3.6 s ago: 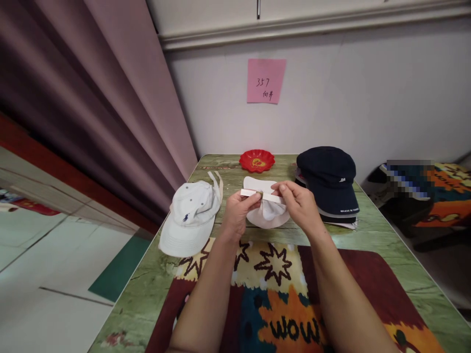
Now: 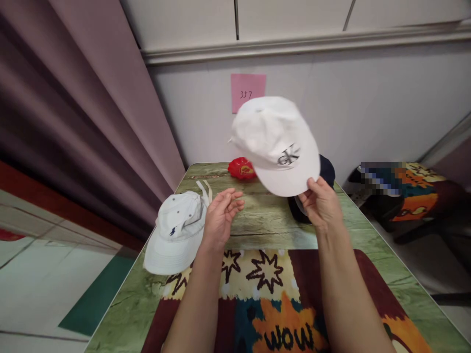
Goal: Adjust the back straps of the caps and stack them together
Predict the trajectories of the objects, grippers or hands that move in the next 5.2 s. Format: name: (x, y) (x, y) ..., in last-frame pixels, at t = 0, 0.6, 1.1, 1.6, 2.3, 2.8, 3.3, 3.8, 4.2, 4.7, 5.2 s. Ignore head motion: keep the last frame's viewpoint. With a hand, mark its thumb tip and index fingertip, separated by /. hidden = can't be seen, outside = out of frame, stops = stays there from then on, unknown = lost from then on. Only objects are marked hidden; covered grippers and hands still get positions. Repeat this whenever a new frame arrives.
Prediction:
white CK logo cap: (276, 143) (319, 171) (317, 174) (312, 175) (311, 180) stops
white cap with navy pony logo: (175, 229) (175, 229) (175, 229) (178, 228) (181, 226) (217, 205) (254, 195) (242, 213) (239, 217) (240, 212) (244, 210)
left hand: (232, 193)/(233, 191) (233, 196)/(233, 195) (234, 195)/(232, 195) (225, 197)/(220, 194) (165, 217)/(163, 214) (195, 193)/(192, 190) (229, 199)/(224, 199) (215, 209)/(223, 208) (217, 220)/(221, 222) (233, 244)/(239, 231) (236, 205)/(228, 200)
right hand: (306, 178)/(308, 173) (335, 195)/(341, 192) (328, 189)/(351, 187) (307, 194)/(340, 182) (310, 184)/(320, 178) (267, 193)/(265, 198) (279, 188)/(281, 184) (265, 211)/(268, 210) (257, 205)/(252, 201) (255, 206)/(255, 203) (266, 194)/(266, 198)

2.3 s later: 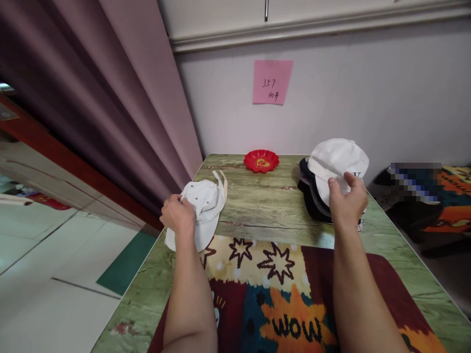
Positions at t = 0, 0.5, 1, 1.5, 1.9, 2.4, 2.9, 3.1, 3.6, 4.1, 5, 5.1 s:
white cap with navy pony logo: (199, 210) (237, 191) (275, 184) (259, 202) (257, 205) (257, 201) (263, 199) stops
left hand: (185, 200)/(183, 197) (215, 178)/(212, 175) (246, 188)/(242, 187) (232, 197)/(239, 196) (233, 207)/(236, 210) (247, 231)/(253, 220) (253, 194)/(244, 189) (256, 193)/(254, 190) (265, 197)/(260, 192) (261, 191)/(258, 191) (270, 193)/(264, 194) (266, 191)/(262, 193)
right hand: (332, 180)/(344, 174) (285, 185)/(281, 190) (300, 181)/(301, 177) (282, 202)/(285, 202) (275, 196)/(270, 191) (271, 197)/(272, 194) (286, 185)/(284, 190) (286, 189)/(288, 188) (271, 191)/(273, 197) (266, 193)/(265, 196) stops

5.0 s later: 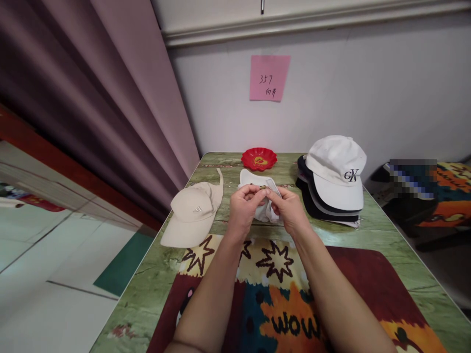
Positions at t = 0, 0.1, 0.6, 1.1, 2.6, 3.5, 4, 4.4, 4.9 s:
left hand: (268, 191)/(262, 193) (264, 189)/(260, 192) (261, 189)/(261, 193) (256, 190)/(250, 192) (254, 191)/(248, 192) (257, 189)/(254, 189) (263, 192)/(259, 192) stops
right hand: (265, 190)/(266, 197) (265, 189)/(265, 193) (272, 187)/(267, 196) (265, 189)/(263, 193) (262, 191)/(260, 195) (269, 192)/(270, 196) (269, 198)/(271, 202) (267, 196)/(272, 196) (273, 195)/(275, 200)

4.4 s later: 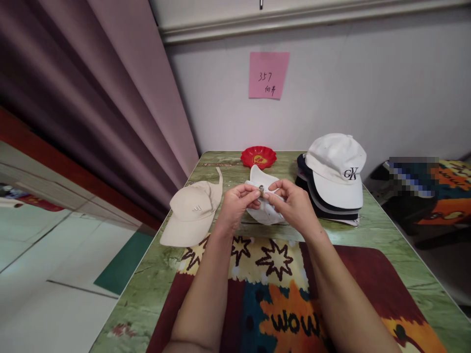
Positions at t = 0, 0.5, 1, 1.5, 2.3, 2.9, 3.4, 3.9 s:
white cap with navy pony logo: (264, 196) (264, 196) (263, 197) (266, 198) (264, 198) (253, 197) (260, 203) (271, 198)
left hand: (262, 192)/(259, 193) (259, 192)/(258, 193) (263, 193)/(259, 194) (265, 194)/(264, 197) (250, 200)/(262, 186) (229, 203)/(239, 198) (219, 176)/(229, 173) (248, 197)/(248, 190)
right hand: (266, 195)/(271, 195) (272, 194)/(274, 199) (277, 184)/(273, 192) (265, 198)/(269, 201) (267, 198)/(266, 192) (279, 204)/(267, 191) (290, 179)/(283, 178) (305, 173)/(304, 173)

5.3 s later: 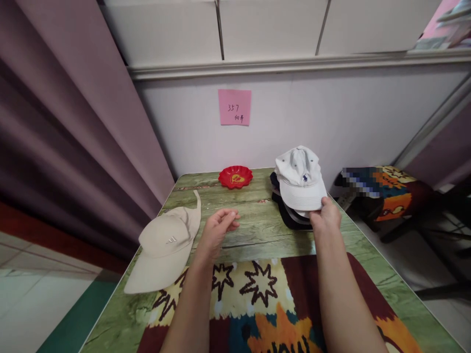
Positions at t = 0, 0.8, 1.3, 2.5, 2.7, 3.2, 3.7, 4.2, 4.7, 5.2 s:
beige cap: (163, 249) (163, 249) (169, 247) (233, 208) (245, 196) (248, 207) (242, 238) (238, 233) (235, 229) (236, 228)
left hand: (238, 211)/(238, 214) (220, 214)/(217, 210) (166, 231)/(137, 236) (226, 210)/(201, 193) (236, 213)/(206, 189) (235, 229)/(224, 200) (227, 220)/(231, 220) (230, 221)/(226, 221) (229, 214)/(226, 211) (241, 220)/(232, 213)
right hand: (321, 197)/(325, 192) (306, 195)/(328, 189) unknown

